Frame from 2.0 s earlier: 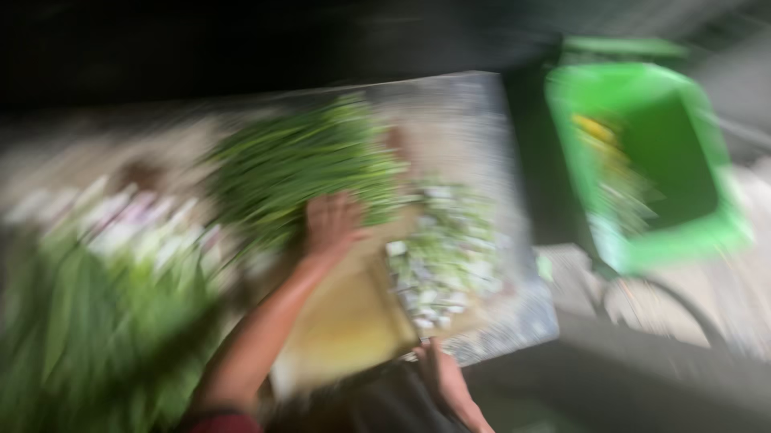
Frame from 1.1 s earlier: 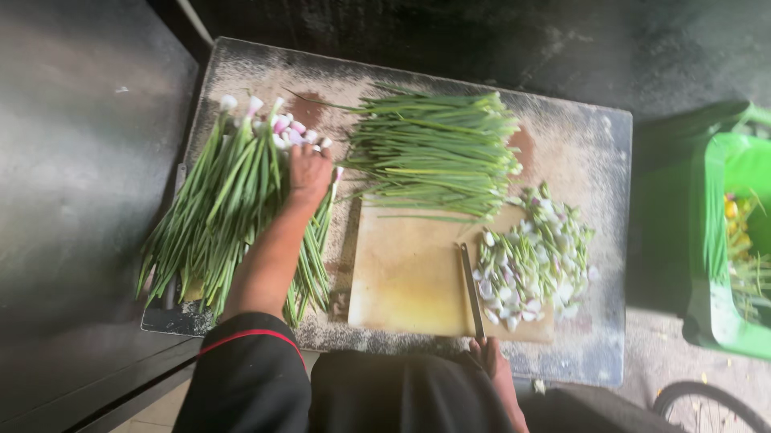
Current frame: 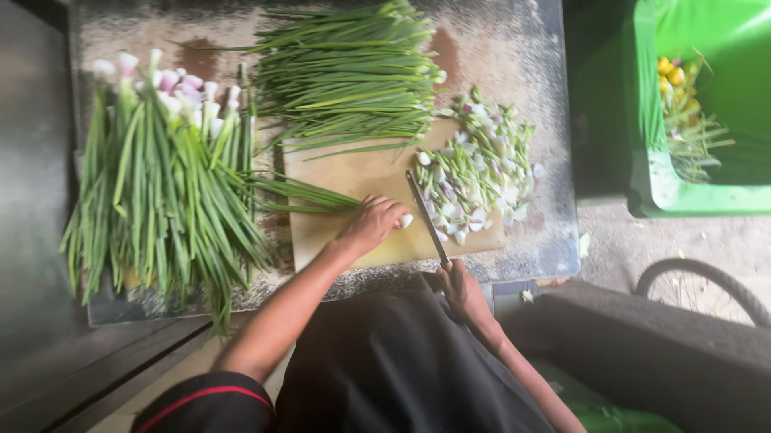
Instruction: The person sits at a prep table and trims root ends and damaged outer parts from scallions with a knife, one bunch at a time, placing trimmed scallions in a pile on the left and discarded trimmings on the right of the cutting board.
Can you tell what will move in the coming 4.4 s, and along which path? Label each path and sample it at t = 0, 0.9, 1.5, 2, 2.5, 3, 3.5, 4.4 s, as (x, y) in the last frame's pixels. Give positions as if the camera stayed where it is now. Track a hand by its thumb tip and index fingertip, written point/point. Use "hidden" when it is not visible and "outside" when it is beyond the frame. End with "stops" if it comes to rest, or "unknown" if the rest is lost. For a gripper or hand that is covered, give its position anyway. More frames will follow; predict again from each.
kitchen knife: (431, 226) (438, 261) (412, 242) (415, 249) (430, 260) (405, 246) (437, 224) (454, 192)
large-bulbed scallion: (325, 200) (336, 201) (331, 200) (324, 198) (313, 195) (314, 203) (305, 203) hidden
left hand: (399, 218)/(405, 213) (389, 227)/(396, 221) (383, 225)/(390, 220) (376, 222)/(381, 219) (367, 217)/(366, 210) (372, 221)/(375, 218) (355, 217)/(349, 201) (417, 149)/(422, 116)
right hand: (441, 272)/(450, 270) (458, 302)/(465, 296) (440, 286)/(444, 284) (439, 289)/(438, 286) (445, 306)/(454, 298) (427, 284)/(433, 279) (442, 270)/(454, 268) (460, 230)/(466, 215)

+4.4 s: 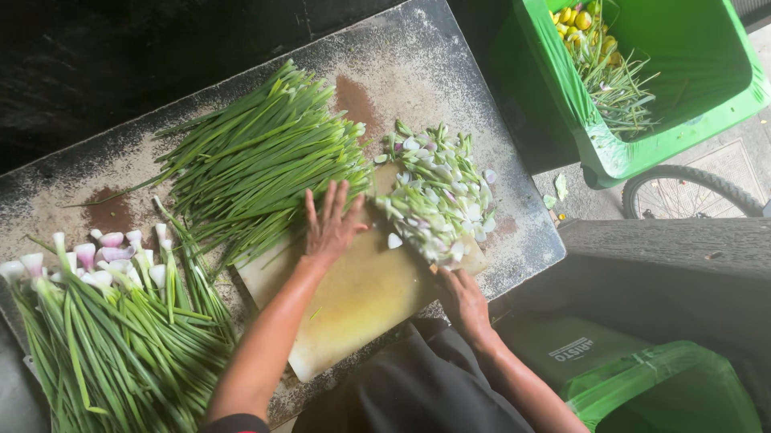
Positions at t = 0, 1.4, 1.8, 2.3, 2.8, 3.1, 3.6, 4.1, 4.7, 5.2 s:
kitchen knife: (418, 250) (411, 263) (381, 277) (406, 286) (418, 303) (423, 307) (440, 316) (431, 319) (413, 319) (420, 285)
slender scallion: hidden hidden (183, 331) (263, 313) (332, 289) (332, 290) (319, 290) (303, 287) (286, 288) (280, 240)
pile of chopped scallion bulbs: (436, 195) (443, 176) stops
left hand: (366, 220)/(356, 189) (301, 293)/(293, 278) (162, 286)/(156, 282) (305, 296)/(311, 290) (374, 305)/(378, 297) (373, 302)/(377, 293) (362, 301)/(367, 292) (351, 300)/(351, 290) (340, 300)/(336, 288) (329, 220)/(333, 208)
right hand: (438, 287)/(438, 270) (433, 307)/(430, 288) (411, 324)/(412, 303) (424, 330)/(426, 319) (453, 342)/(462, 331) (467, 337)/(469, 325) (475, 350)/(480, 337) (466, 361)/(471, 348) (437, 361)/(445, 350) (433, 333)/(444, 330)

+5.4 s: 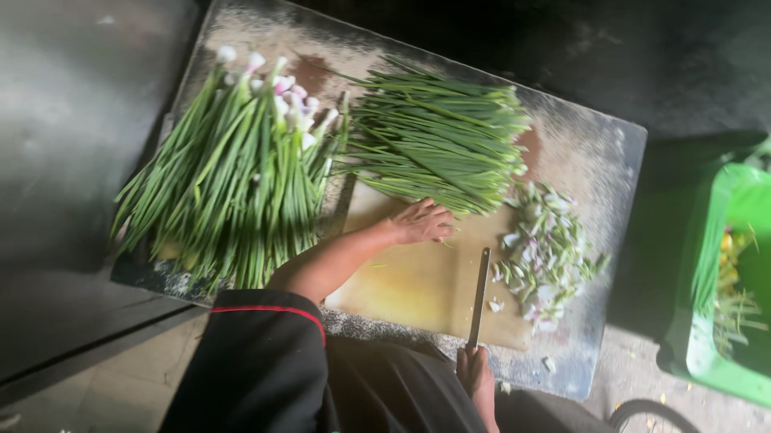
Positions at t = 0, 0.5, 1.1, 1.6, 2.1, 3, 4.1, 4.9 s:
kitchen knife: (478, 307) (457, 301) (472, 313) (471, 335) (461, 329) (502, 322) (471, 302) (469, 328)
small thin scallion: hidden (330, 154) (417, 243) (420, 254) (416, 254) (416, 214) hidden hidden
scallion with forked leaves: hidden hidden hidden hidden hidden hidden (284, 178) (413, 254)
left hand: (447, 235)/(457, 222) (352, 109)/(332, 98) (436, 274)/(445, 269) (444, 299)/(446, 297) (439, 296)/(443, 293) (457, 246)/(465, 243) (303, 126)/(279, 102) (437, 300)/(444, 299)
right hand: (460, 357)/(466, 350) (444, 347)/(457, 332) (455, 362)/(465, 367) (466, 381)/(480, 377) (465, 392)/(481, 383) (484, 369)/(494, 376) (455, 347)/(456, 331) (469, 390)/(469, 379)

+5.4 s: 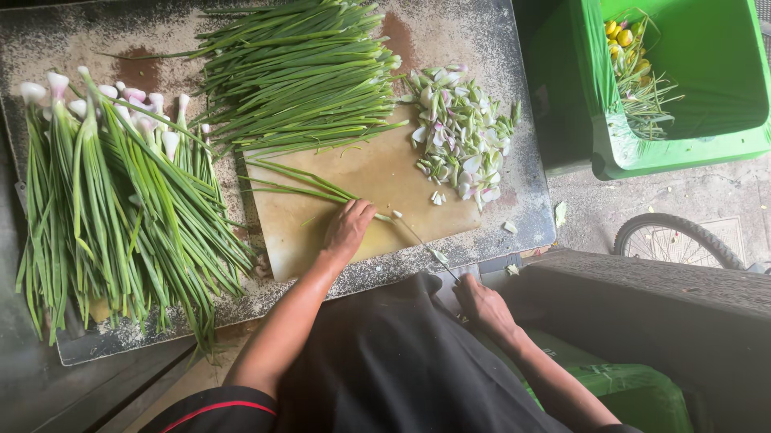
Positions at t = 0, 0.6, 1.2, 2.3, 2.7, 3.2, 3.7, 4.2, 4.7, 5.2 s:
kitchen knife: (431, 250) (396, 233) (396, 237) (420, 221) (401, 217) (423, 228) (425, 209) (411, 212) (406, 209) (411, 215)
scallion with forked leaves: (325, 191) (317, 188) (309, 191) (318, 185) (315, 185) (313, 185) (292, 169) (286, 133) hidden hidden
leafy scallion: hidden hidden hidden hidden hidden hidden hidden hidden (175, 172) (201, 154)
left hand: (367, 217)/(374, 208) (354, 209)/(363, 204) (340, 203)/(352, 197) (378, 192)/(379, 190) (373, 191)/(377, 185) (381, 186)/(380, 175) (328, 170)/(332, 155) (332, 127)/(325, 104) (152, 104)/(118, 101) (219, 135)/(195, 130)
right hand: (456, 292)/(463, 285) (423, 276)/(430, 270) (414, 268)/(417, 267) (427, 267)/(441, 266) (416, 267)/(417, 263) (433, 273)/(445, 269) (434, 253)/(443, 251) (418, 257)/(429, 252) (405, 243)/(413, 231) (412, 253)/(422, 247)

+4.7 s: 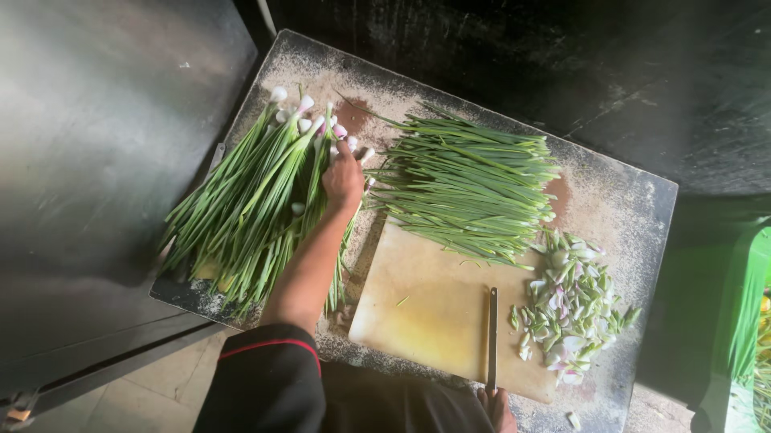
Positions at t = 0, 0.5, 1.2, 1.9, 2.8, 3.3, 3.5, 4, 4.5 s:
kitchen knife: (493, 346) (495, 355) (504, 358) (490, 371) (486, 413) (490, 409) (477, 376) (486, 386) (464, 364)
leafy scallion: (341, 210) (369, 210) (437, 289) (440, 296) (432, 290) (429, 281) (427, 279) (417, 270) (399, 274)
left hand: (361, 157)/(342, 143) (392, 204)/(378, 191) (450, 312)/(460, 309) (463, 339)/(469, 337) (456, 332)/(463, 331) (447, 319)/(456, 319) (446, 316)/(454, 314) (444, 313)/(447, 301) (439, 312)/(441, 304)
right hand: (476, 378)/(489, 371) (479, 393)/(490, 392) (494, 409)/(503, 412) (500, 429)/(501, 424) outside outside (476, 419)/(486, 425) outside (468, 414)/(476, 411)

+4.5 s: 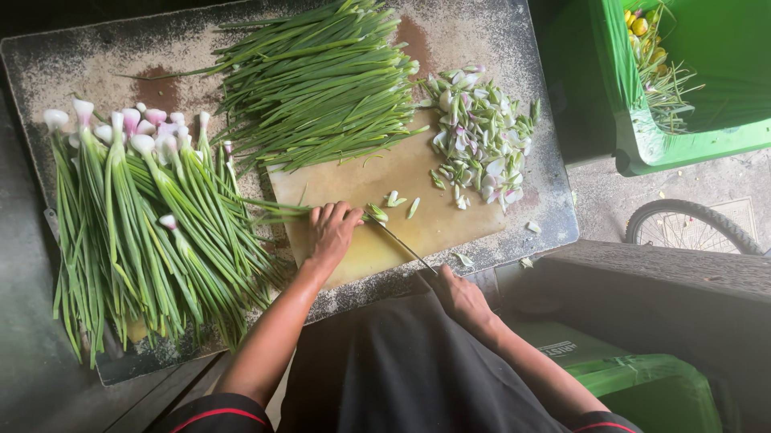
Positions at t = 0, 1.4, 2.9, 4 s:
kitchen knife: (407, 248) (426, 213) (422, 236) (453, 224)
short scallion: hidden (214, 192) (344, 220) (326, 216)
left hand: (362, 220)/(360, 212) (227, 149)/(212, 151) (396, 228)/(399, 221) (366, 223)/(363, 212)
right hand: (432, 283)/(438, 276) (437, 259)/(446, 259) (452, 280)/(461, 277) (460, 271)/(471, 273)

